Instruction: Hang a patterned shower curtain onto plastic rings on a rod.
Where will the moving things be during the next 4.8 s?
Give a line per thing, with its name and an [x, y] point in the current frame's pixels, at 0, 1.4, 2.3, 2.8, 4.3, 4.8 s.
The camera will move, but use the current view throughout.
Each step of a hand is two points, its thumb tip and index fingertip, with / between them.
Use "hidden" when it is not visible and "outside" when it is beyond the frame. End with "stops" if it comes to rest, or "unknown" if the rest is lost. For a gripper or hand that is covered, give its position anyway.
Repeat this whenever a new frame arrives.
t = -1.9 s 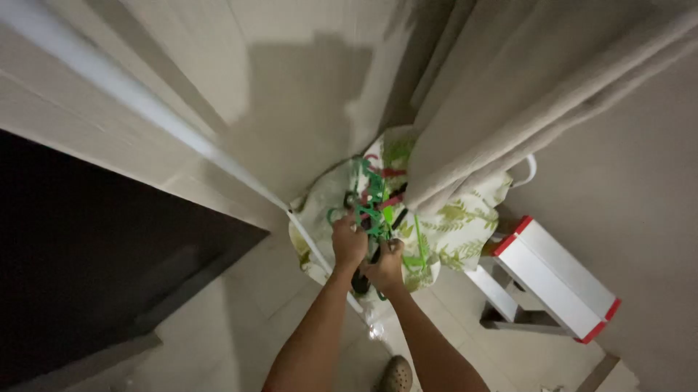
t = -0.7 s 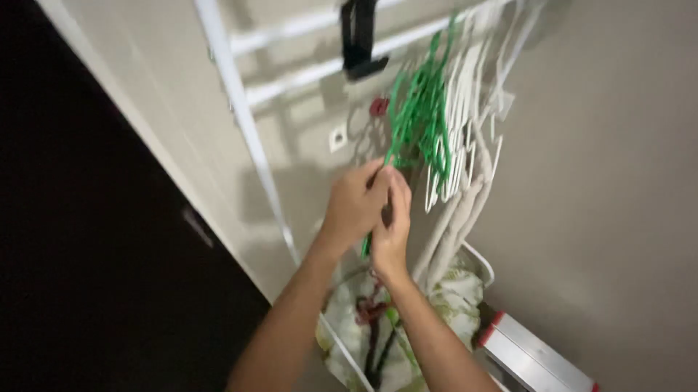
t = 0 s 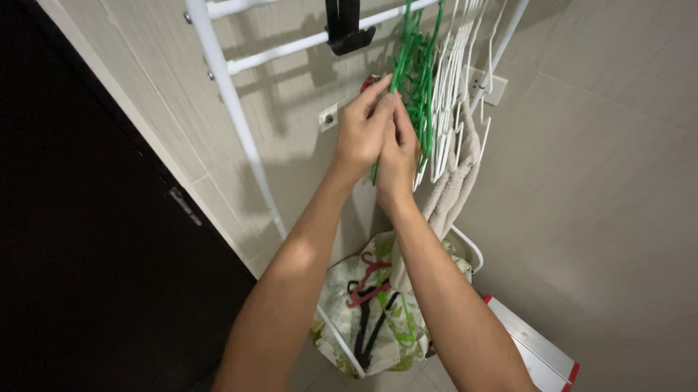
bunch of dark green hangers: [412, 93] hidden hidden hidden [398, 113] [398, 113]
pink hanger: [369, 283] [369, 283] [365, 285] [353, 272] [356, 100] [389, 65]
left hand: [389, 98]/[388, 76] [362, 304]/[359, 290] [353, 310]/[350, 306] [356, 306]/[355, 302] [352, 161]/[346, 160] [379, 124]/[378, 119]
right hand: [388, 115]/[392, 91] [377, 306]/[380, 291] [378, 324]/[380, 311] [360, 306]/[360, 301] [358, 195]/[344, 173] [374, 161]/[363, 144]

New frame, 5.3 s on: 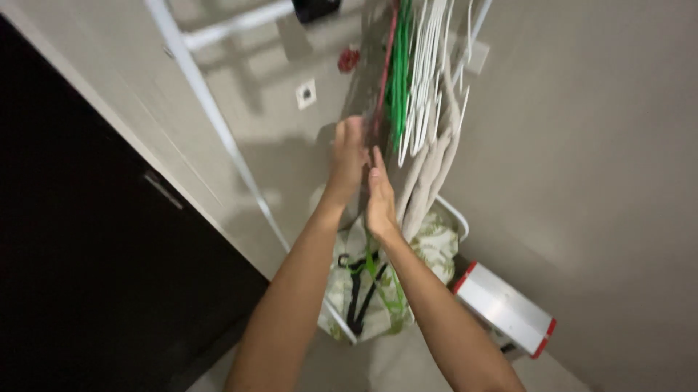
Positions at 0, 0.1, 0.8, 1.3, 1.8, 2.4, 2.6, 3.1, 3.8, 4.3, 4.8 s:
lime green hanger: [382, 274] [382, 274] [382, 274] [382, 274] [355, 255] [347, 218] [344, 192] [352, 110] [369, 77] [342, 154] [342, 154]
left hand: [354, 121]/[363, 127] [350, 164]/[358, 165] [355, 298]/[357, 300] [355, 301]/[356, 301] [352, 290]/[357, 293] [335, 255]/[340, 256] [332, 241]/[340, 241] [341, 182]/[341, 154] [353, 129]/[362, 107] [353, 214]/[352, 193] [340, 263]/[345, 258]
right hand: [375, 169]/[376, 148] [378, 189]/[369, 176] [373, 300]/[376, 290] [367, 319]/[366, 310] [349, 305]/[352, 292] [335, 282]/[336, 264] [332, 271]/[336, 247] [343, 201]/[349, 171] [371, 151]/[361, 129] [371, 219]/[369, 199] [362, 271]/[364, 264]

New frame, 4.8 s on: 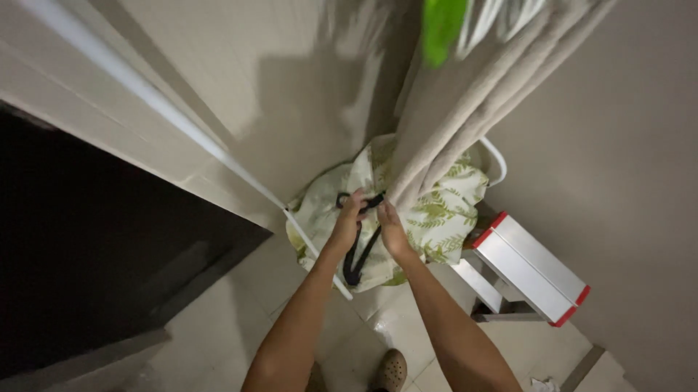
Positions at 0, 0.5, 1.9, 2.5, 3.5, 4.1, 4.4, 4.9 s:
black hanger: [362, 231] [367, 225] [351, 178] [387, 48] outside [383, 71] stops
left hand: [356, 196]/[360, 190] [360, 220]/[360, 228] [344, 240]/[340, 215] [357, 159]/[353, 115] [412, 31]/outside [350, 174]/[357, 147] [353, 196]/[355, 172] [361, 224]/[359, 215]
right hand: [381, 206]/[383, 197] [371, 247]/[372, 243] [348, 224]/[346, 209] [354, 132]/[367, 85] [375, 86]/[366, 64] [401, 164]/[382, 153] [393, 189]/[381, 178] [374, 227]/[376, 222]

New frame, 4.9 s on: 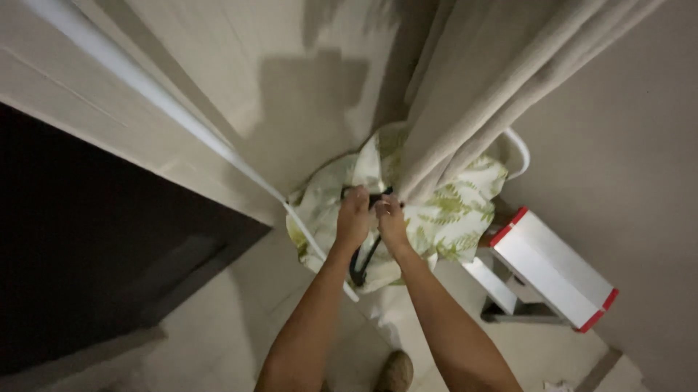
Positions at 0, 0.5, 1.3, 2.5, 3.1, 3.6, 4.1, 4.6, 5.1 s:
black hanger: [368, 234] [368, 228] [369, 217] hidden outside [308, 3] stops
leaf-patterned shower curtain: [404, 216] [404, 216] [404, 216] [404, 216] [404, 216] [404, 216] [404, 216] [404, 216] [398, 233]
left hand: [365, 194]/[364, 187] [369, 249]/[364, 247] [372, 231]/[369, 229] [350, 68]/outside outside [324, 96]/[342, 94] [359, 235]/[361, 232] [366, 258]/[364, 263] [371, 270]/[362, 254]
right hand: [379, 201]/[381, 197] [372, 251]/[373, 245] [371, 241]/[370, 225] [336, 181]/[353, 73] [391, 86]/[346, 71] [386, 155]/[380, 117] [399, 242]/[393, 236] [386, 270]/[383, 263] [376, 265]/[375, 258]

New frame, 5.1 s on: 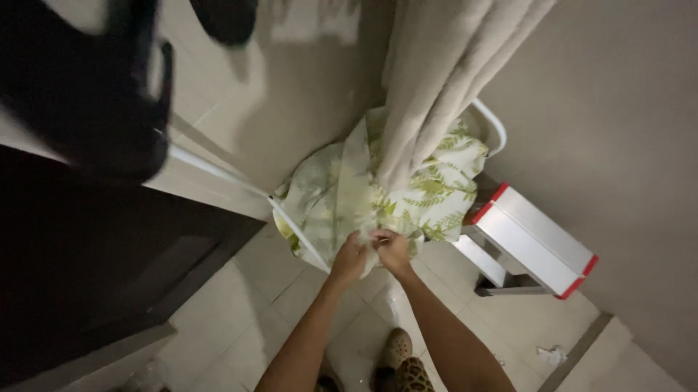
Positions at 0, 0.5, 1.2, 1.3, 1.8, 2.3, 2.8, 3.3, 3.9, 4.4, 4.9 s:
leaf-patterned shower curtain: [380, 198] [420, 223] [431, 278] [443, 289] [355, 370] [237, 274] [188, 271] [458, 144] outside [613, 173] outside
left hand: [365, 246]/[357, 231] [392, 247]/[385, 226] [342, 196]/[338, 212] [335, 189]/[337, 204] [351, 195]/[351, 129] [292, 85]/[314, 98] [266, 72]/[301, 106] [320, 47]/[310, 63] outside/[475, 28] [487, 1]/outside [558, 28]/outside
right hand: [373, 242]/[372, 235] [395, 264]/[382, 252] [430, 212]/[432, 204] [440, 194]/[441, 186] [422, 152]/[420, 148] [373, 198]/[377, 185] [337, 146]/[337, 133] [510, 33]/[493, 56] [487, 167]/[487, 162] [495, 139]/[479, 145] outside

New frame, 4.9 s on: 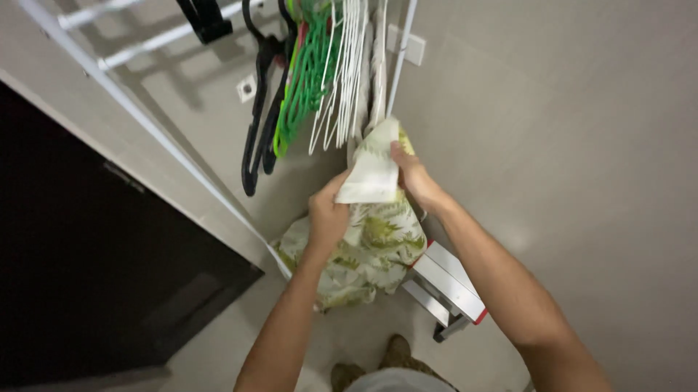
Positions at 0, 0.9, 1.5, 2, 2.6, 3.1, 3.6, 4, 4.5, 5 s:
leaf-patterned shower curtain: [362, 234] [444, 146] [515, 42] [520, 26] [525, 35] outside [549, 15] stops
left hand: [348, 186]/[351, 167] outside outside outside outside outside outside outside outside outside
right hand: [396, 144]/[376, 156] [522, 22]/[517, 11] outside outside outside outside outside outside outside outside

